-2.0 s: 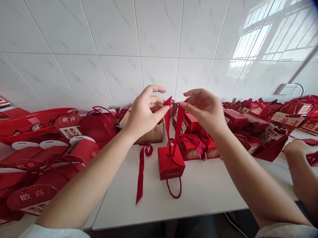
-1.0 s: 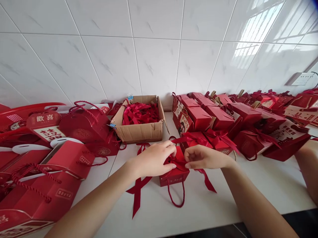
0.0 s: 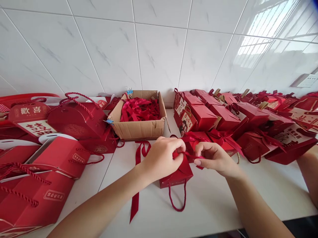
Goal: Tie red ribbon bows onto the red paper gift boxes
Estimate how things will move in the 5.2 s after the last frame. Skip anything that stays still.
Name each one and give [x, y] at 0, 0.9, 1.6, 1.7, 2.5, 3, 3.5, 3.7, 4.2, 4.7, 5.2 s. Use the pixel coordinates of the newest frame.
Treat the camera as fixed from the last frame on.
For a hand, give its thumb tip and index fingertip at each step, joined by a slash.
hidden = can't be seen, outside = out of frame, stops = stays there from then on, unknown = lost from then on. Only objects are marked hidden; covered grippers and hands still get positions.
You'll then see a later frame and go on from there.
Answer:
small red gift box with cord handle: [175, 172] [175, 171] [174, 173] [174, 174] [174, 176] [174, 173] [175, 173] [175, 173] [170, 177] stops
red satin ribbon: [184, 155] [182, 154] [181, 156] [180, 156] [179, 157] [179, 160] [178, 157] [177, 158] [178, 161] [178, 158] [177, 156]
left hand: [180, 154]/[183, 155] [178, 148]/[182, 150] [178, 151]/[181, 148] [178, 152]/[181, 151] [181, 155]/[174, 155] [169, 161]/[153, 159] [167, 158]/[157, 168] [170, 163]/[163, 175] [185, 151]/[193, 147] [178, 157]/[173, 157] [175, 159]/[170, 159]
right hand: [194, 162]/[199, 160] [185, 157]/[184, 157] [178, 158]/[178, 160] [178, 160]/[178, 163] [177, 160]/[178, 163] [180, 163]/[180, 165] [178, 159]/[177, 158] [176, 158]/[174, 158] [172, 164]/[176, 171] [175, 156]/[172, 165] [175, 155]/[183, 156]

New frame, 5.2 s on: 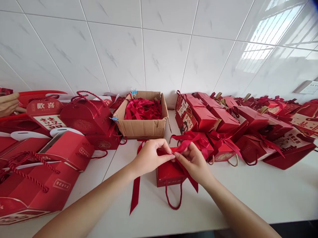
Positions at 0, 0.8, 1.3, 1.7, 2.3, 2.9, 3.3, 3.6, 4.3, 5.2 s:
small red gift box with cord handle: [170, 171] [171, 173] [171, 173] [169, 174] [166, 173] stops
red satin ribbon: [176, 153] [172, 154] [172, 155] [169, 159] [170, 160] [171, 162] [171, 162] [170, 163] [166, 164] [169, 169]
left hand: [175, 156]/[170, 156] [168, 159]/[168, 162] [166, 156]/[168, 162] [165, 154]/[168, 154] [168, 161]/[170, 161] [164, 161]/[169, 162] [163, 161]/[168, 158] [163, 162]/[169, 154] [162, 158]/[165, 143] [160, 165]/[165, 164]
right hand: [175, 152]/[182, 154] [175, 159]/[170, 159] [173, 160]/[173, 164] [173, 160]/[168, 165] [174, 159]/[169, 167] [182, 165]/[180, 164] [179, 156]/[176, 145] [169, 159]/[165, 156] [174, 163]/[165, 168] [176, 164]/[166, 175]

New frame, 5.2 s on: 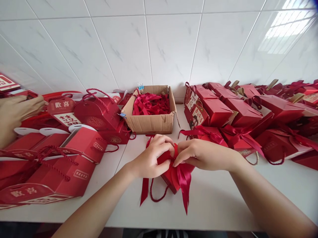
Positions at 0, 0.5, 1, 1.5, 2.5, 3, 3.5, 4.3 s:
left hand: [167, 160]/[173, 159] [170, 160]/[170, 162] [165, 157]/[168, 163] [169, 160]/[168, 163] [178, 157]/[164, 159] [179, 159]/[161, 160] [178, 154]/[166, 163] [180, 157]/[162, 159]
right hand: [185, 160]/[173, 171] [184, 160]/[174, 172] [183, 159]/[174, 172] [183, 159]/[174, 172] [186, 155]/[186, 155] [187, 154]/[186, 151] [188, 152]/[181, 151] [184, 158]/[187, 161]

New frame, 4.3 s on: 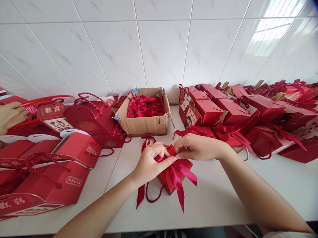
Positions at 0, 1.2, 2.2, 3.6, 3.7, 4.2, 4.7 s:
left hand: [174, 158]/[156, 161] [166, 150]/[171, 163] [167, 150]/[173, 164] [174, 161]/[158, 165] [175, 161]/[158, 166] [174, 162]/[157, 166] [163, 150]/[159, 164]
right hand: [178, 158]/[181, 161] [181, 144]/[183, 150] [179, 167]/[184, 165] [168, 148]/[177, 150] [168, 149]/[176, 151] stops

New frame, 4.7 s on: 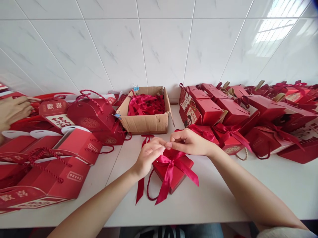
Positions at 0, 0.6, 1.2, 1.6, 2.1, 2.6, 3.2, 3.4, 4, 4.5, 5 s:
small red gift box with cord handle: [172, 170] [172, 170] [172, 169] [171, 169] [170, 170] [169, 170] [170, 171] [169, 170] [169, 170] [168, 175] [167, 175]
red satin ribbon: [171, 162] [172, 161] [171, 161] [170, 161] [167, 163] [166, 164] [166, 164] [166, 164] [166, 164] [166, 164] [163, 166]
left hand: [163, 147]/[159, 161] [161, 158]/[160, 164] [163, 159]/[164, 163] [164, 155]/[165, 154] [159, 159]/[160, 160] [159, 148]/[156, 161] [160, 149]/[153, 161] [156, 142]/[157, 156] [151, 144]/[152, 148] [153, 169]/[158, 163] [157, 155]/[152, 164]
right hand: [168, 146]/[176, 151] [173, 143]/[178, 150] [173, 156]/[171, 157] [175, 159]/[172, 160] [174, 163]/[171, 165] [174, 164]/[173, 166] [174, 155]/[174, 159] [176, 148]/[175, 153] [196, 176]/[177, 146] [176, 163]/[169, 161] [169, 167]/[167, 167]

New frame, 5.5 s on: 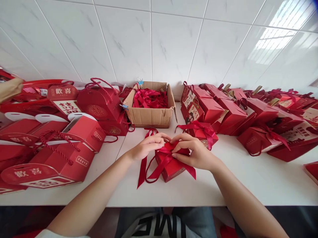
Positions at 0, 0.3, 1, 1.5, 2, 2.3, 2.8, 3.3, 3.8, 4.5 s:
small red gift box with cord handle: [172, 162] [172, 161] [174, 168] [238, 170] [236, 147] stops
red satin ribbon: [169, 154] [172, 154] [178, 163] [255, 163] [240, 140] stops
red satin ribbon: [144, 163] [144, 163] [144, 163] [144, 163] [144, 163] [144, 163] [145, 152] [145, 159] [148, 157] [148, 159]
left hand: [164, 144]/[157, 152] [162, 140]/[167, 144] [169, 153]/[168, 152] [171, 159]/[171, 159] [171, 159]/[170, 157] [153, 136]/[153, 137] [149, 136]/[149, 138] [152, 140]/[151, 139] [153, 140]/[152, 135] [150, 145]/[149, 138]
right hand: [174, 155]/[173, 157] [187, 147]/[182, 145] [173, 190]/[198, 160] [233, 183]/[250, 171] [230, 167]/[251, 166] [225, 172]/[237, 161] unknown

